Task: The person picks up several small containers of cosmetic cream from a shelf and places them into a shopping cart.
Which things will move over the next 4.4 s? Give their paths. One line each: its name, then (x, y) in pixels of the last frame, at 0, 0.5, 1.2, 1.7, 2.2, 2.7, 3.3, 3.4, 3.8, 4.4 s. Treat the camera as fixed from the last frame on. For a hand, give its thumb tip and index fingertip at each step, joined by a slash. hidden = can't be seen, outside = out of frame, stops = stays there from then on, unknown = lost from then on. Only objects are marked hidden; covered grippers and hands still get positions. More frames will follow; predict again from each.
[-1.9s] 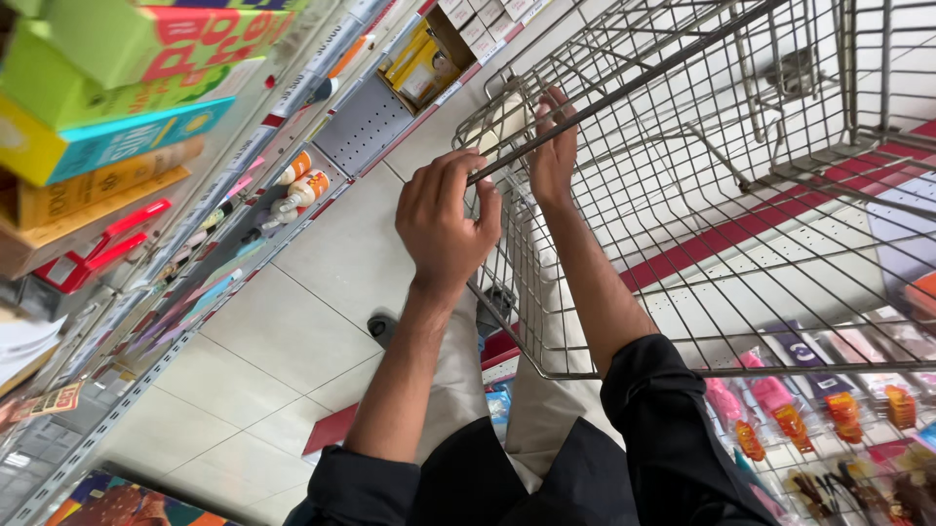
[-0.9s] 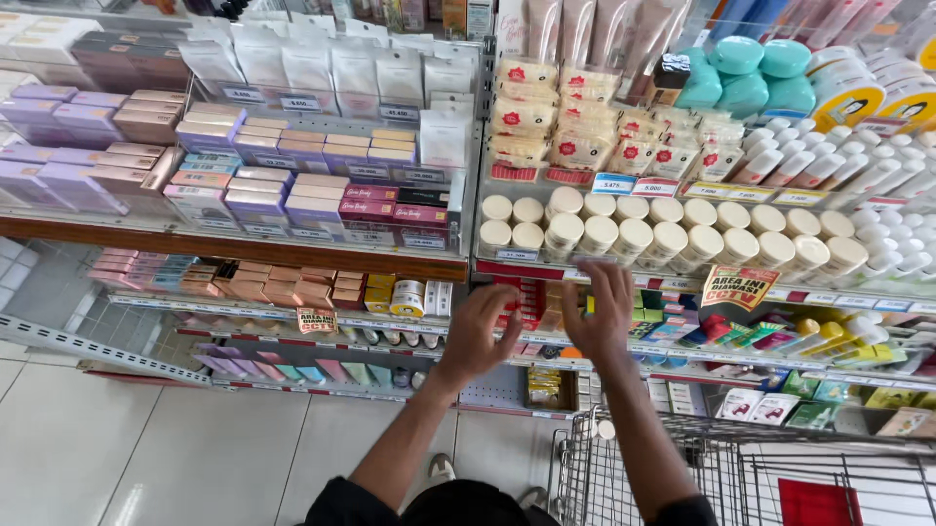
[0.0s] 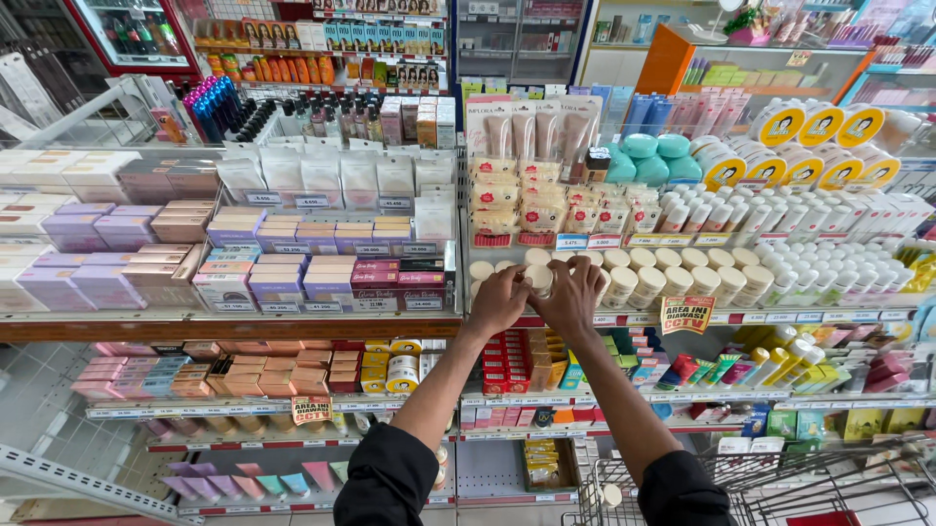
small cream-colored jar: (538, 279) (552, 288) outside (630, 512) (609, 505) (606, 494) (599, 489) stops
left hand: (529, 279)/(527, 266) (546, 283)/(548, 267) (689, 478)/(696, 475) (638, 512)/(644, 505) (636, 508)/(641, 503) (638, 505)/(644, 502) (642, 454)/(648, 450) (626, 427)/(632, 423) (526, 315)/(528, 302) (518, 278)/(521, 260)
right hand: (529, 292)/(551, 268) (564, 305)/(583, 268) (742, 515)/(735, 510) (641, 500)/(645, 503) (604, 488)/(613, 488) (603, 477)/(616, 481) (673, 460)/(673, 456) (661, 430)/(659, 428) (559, 295)/(563, 276) (527, 278)/(538, 266)

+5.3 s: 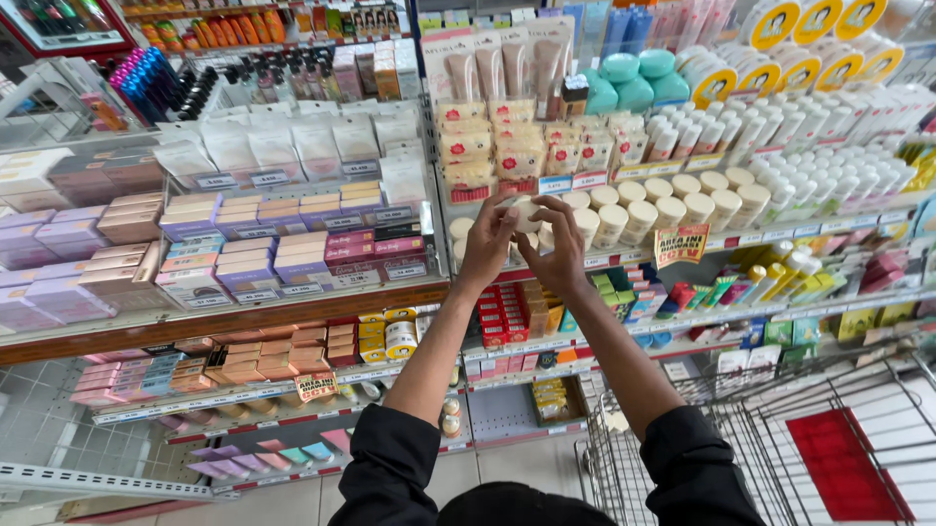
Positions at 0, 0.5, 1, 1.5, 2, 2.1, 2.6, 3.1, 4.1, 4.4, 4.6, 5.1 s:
small cream-colored jar: (524, 215) (658, 364) (672, 471) (628, 435) (623, 432) (626, 428) stops
small cream-colored jar: (497, 245) (497, 245) (497, 245) (497, 245) (497, 245) (497, 245) (497, 245) (497, 245) (492, 249) (493, 241) (500, 234) (637, 319)
left hand: (513, 212)/(511, 192) (656, 348)/(653, 337) (646, 417)/(644, 385) (627, 411)/(630, 388) (628, 405)/(629, 385) (628, 407)/(629, 386) (624, 409)/(623, 390) (512, 306)/(513, 284) (486, 269)/(477, 249) (483, 263)/(476, 246) (487, 241)/(487, 243) (620, 301)/(624, 325)
right hand: (519, 229)/(530, 219) (678, 355)/(671, 342) (689, 454)/(688, 452) (635, 413)/(638, 416) (639, 404)/(636, 415) (652, 405)/(644, 415) (671, 412)/(668, 405) (545, 291)/(542, 274) (487, 262)/(488, 247) (481, 257)/(496, 232) (489, 243)/(501, 214) (637, 323)/(634, 302)

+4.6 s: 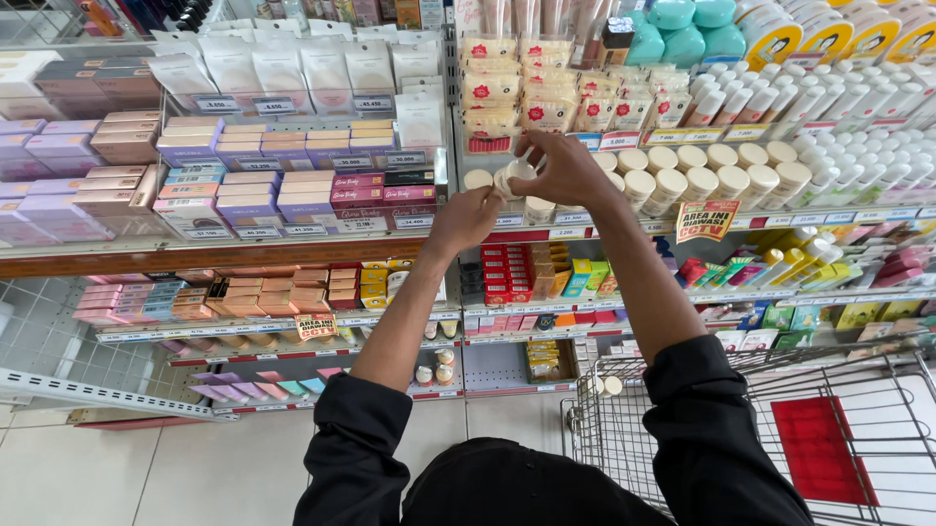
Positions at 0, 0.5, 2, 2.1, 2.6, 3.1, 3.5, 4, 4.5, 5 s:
small cream-colored jar: (513, 180) (645, 292) (596, 410) stops
small cream-colored jar: (493, 203) (493, 203) (493, 203) (493, 203) (493, 203) (493, 203) (493, 203) (498, 213) (498, 214) (609, 225)
left hand: (498, 187)/(498, 190) (637, 267)/(636, 292) (636, 381)/(634, 364) (633, 384)/(634, 365) (619, 384)/(630, 360) (519, 372)/(516, 362) (485, 301)/(483, 288) (495, 291)/(496, 279) (500, 296)/(503, 283) (565, 328)/(572, 323)
right hand: (501, 188)/(517, 158) (651, 292)/(650, 269) (603, 404)/(611, 404) (603, 406)/(614, 405) (638, 420)/(645, 411) (584, 269)/(587, 247) (493, 213)/(494, 201) (488, 217)/(503, 203) (491, 214)/(512, 197) (593, 233)/(612, 218)

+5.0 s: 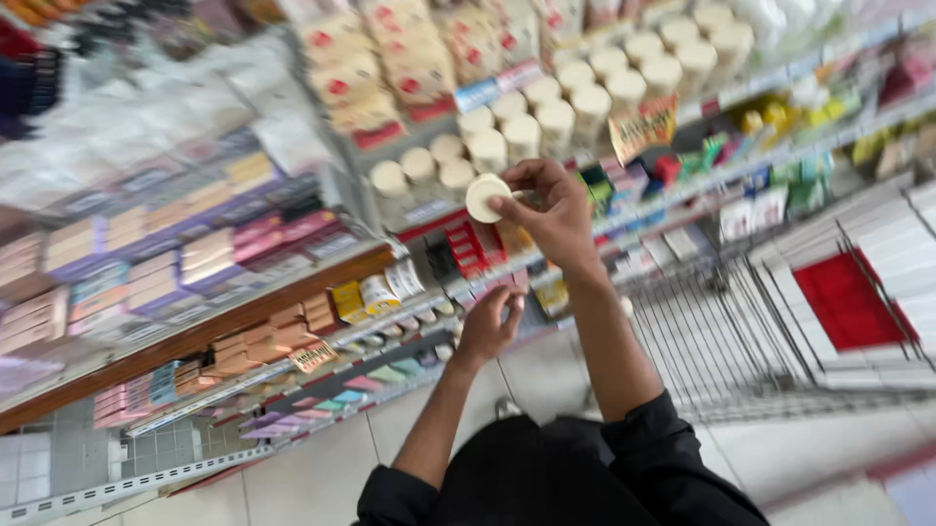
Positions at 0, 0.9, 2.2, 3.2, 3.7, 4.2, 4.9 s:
small cream-colored jar: (487, 197) (620, 349) stops
small cream-colored jar: (418, 164) hidden hidden (417, 183) (416, 193) (553, 255) (657, 327)
left hand: (518, 302)/(525, 293) (635, 296)/(635, 287) (632, 302)/(631, 285) (416, 254)/(398, 223) (407, 248)/(403, 227) (533, 252)/(541, 235) (657, 288)/(648, 286)
right hand: (490, 201)/(509, 174) (628, 340)/(633, 333) (627, 337)/(638, 330) (410, 209)/(404, 197) (405, 210)/(403, 192) (544, 281)/(570, 236) (649, 334)/(648, 329)

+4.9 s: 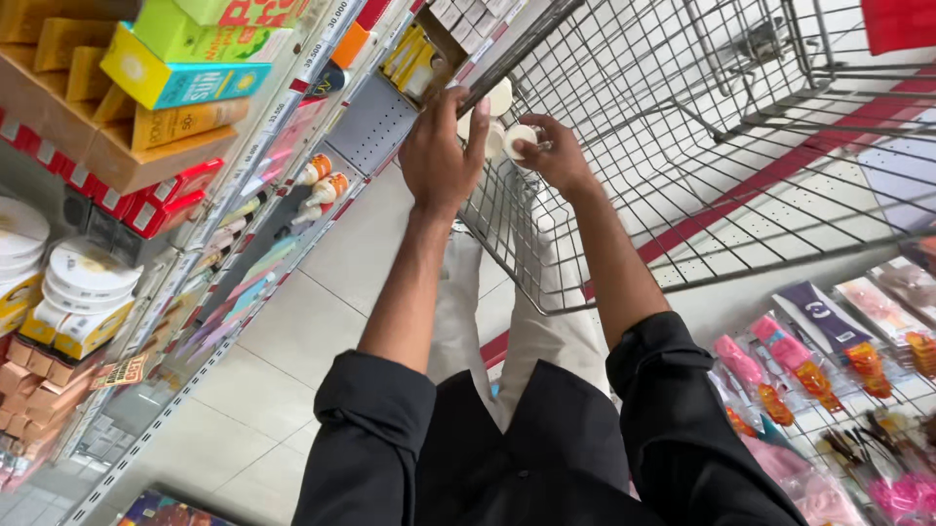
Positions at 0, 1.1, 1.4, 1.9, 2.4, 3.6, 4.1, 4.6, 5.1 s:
small cream-colored jar: (521, 142) (487, 142) (484, 135) hidden hidden hidden hidden hidden (473, 155)
small cream-colored jar: hidden hidden hidden hidden hidden outside outside outside (515, 409)
left hand: (483, 106)/(470, 94) (476, 98)/(454, 96) (474, 98)/(453, 96) (475, 99)/(451, 97) (478, 102)/(454, 100) outside outside outside (246, 478)/(155, 458)
right hand: (516, 144)/(518, 124) (476, 146)/(482, 118) (475, 147)/(486, 114) (490, 103)/(494, 110) (517, 108)/(508, 109) outside outside outside (568, 384)/(569, 277)

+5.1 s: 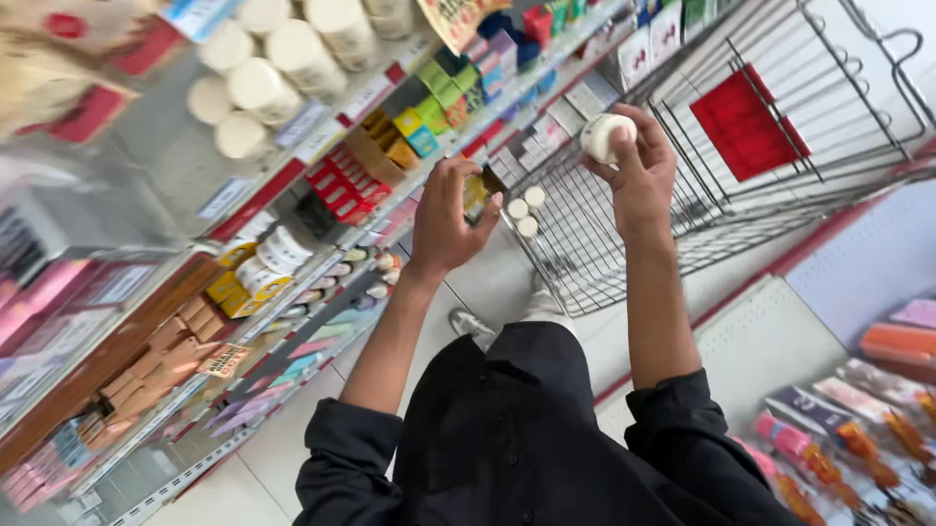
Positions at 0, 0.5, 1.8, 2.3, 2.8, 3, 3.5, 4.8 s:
small cream-colored jar: (607, 139) (577, 218) (535, 185) hidden hidden hidden hidden hidden
small cream-colored jar: (241, 136) (241, 136) (241, 136) (241, 136) (232, 138) (185, 151) (483, 162) (554, 186)
left hand: (499, 197)/(481, 171) (537, 189)/(525, 186) (525, 192)/(505, 172) (289, 159)/(259, 138) (258, 113)/(198, 115) (216, 134)/(157, 125) (505, 188)/(470, 141) (532, 175)/(523, 179)
right hand: (621, 130)/(618, 112) (570, 227)/(575, 220) (574, 202)/(576, 194) (377, 132)/(361, 113) (295, 151)/(275, 126) (270, 125)/(245, 99) (488, 151)/(477, 128) (565, 184)/(556, 203)

